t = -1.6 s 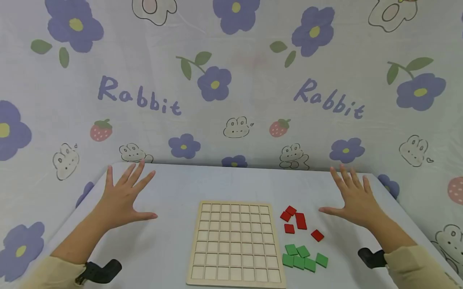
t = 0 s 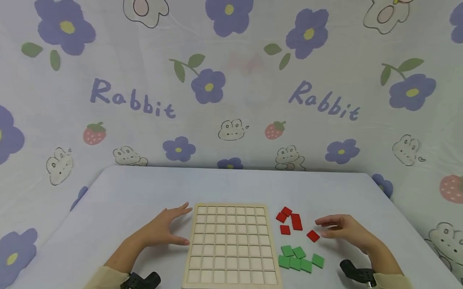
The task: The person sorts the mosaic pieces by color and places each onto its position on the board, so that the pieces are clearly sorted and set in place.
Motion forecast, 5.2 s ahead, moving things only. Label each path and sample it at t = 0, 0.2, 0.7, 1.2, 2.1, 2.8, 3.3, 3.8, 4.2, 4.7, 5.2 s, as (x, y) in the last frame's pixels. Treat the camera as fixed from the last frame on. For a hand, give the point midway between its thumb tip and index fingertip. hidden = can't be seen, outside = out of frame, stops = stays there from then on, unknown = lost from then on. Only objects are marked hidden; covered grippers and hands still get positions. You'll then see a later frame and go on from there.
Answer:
red square tile: (313, 236) (313, 236) (313, 236) (313, 237) (315, 240) (314, 240) (314, 238) (316, 236) (315, 233) (306, 227) (292, 223)
left hand: (199, 217) (200, 218) (206, 221) (208, 224) unknown
right hand: (313, 220) (310, 223) (311, 226) (310, 227) (309, 230) (310, 230) (311, 230) (311, 228) (310, 226) (303, 220) (290, 216)

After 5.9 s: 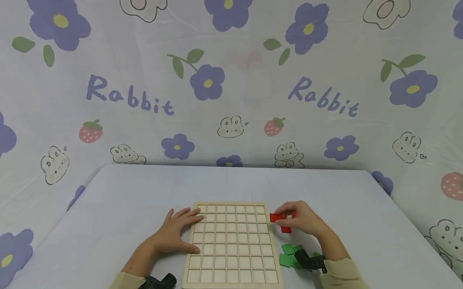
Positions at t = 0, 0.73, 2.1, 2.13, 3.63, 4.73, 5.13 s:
red square tile: (275, 218) (255, 218) (222, 221) (222, 221) (201, 226) stops
right hand: (275, 212) (257, 213) (227, 215) (226, 215) (208, 218) (206, 219) (215, 216)

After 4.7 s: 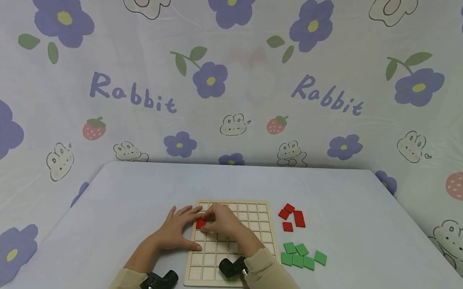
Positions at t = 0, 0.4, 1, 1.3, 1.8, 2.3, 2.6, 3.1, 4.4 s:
right hand: (208, 217) (217, 214) (233, 213) (247, 212) (260, 209) (278, 206) (286, 207) (295, 210) (299, 216)

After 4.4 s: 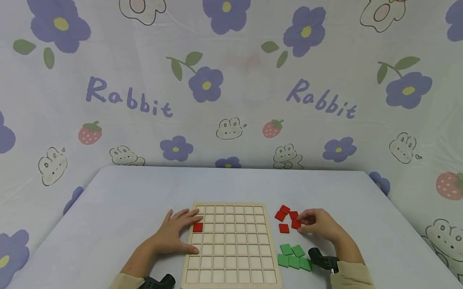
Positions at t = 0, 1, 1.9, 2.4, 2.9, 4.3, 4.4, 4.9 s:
red square tile: (296, 225) (295, 223) (283, 220) (276, 222) (267, 222) (238, 217) (235, 217) (220, 222)
right hand: (295, 218) (293, 218) (282, 214) (277, 216) (268, 216) (243, 213) (239, 213) (227, 217)

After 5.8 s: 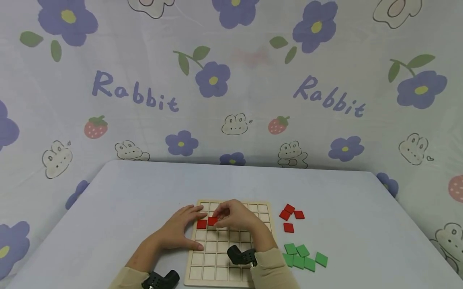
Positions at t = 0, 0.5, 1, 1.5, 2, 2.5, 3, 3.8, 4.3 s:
right hand: (219, 215) (220, 216) (219, 217) (219, 217) (227, 210) (247, 203) (264, 202) (283, 204) (293, 205)

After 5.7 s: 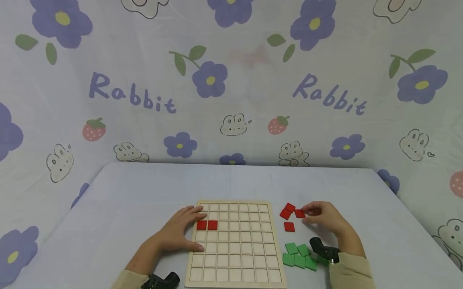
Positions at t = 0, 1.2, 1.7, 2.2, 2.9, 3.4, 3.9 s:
red square tile: (300, 214) (300, 212) (293, 209) (282, 211) (269, 208) (256, 207) (245, 209)
right hand: (299, 209) (299, 208) (293, 205) (283, 206) (271, 203) (259, 203) (250, 204)

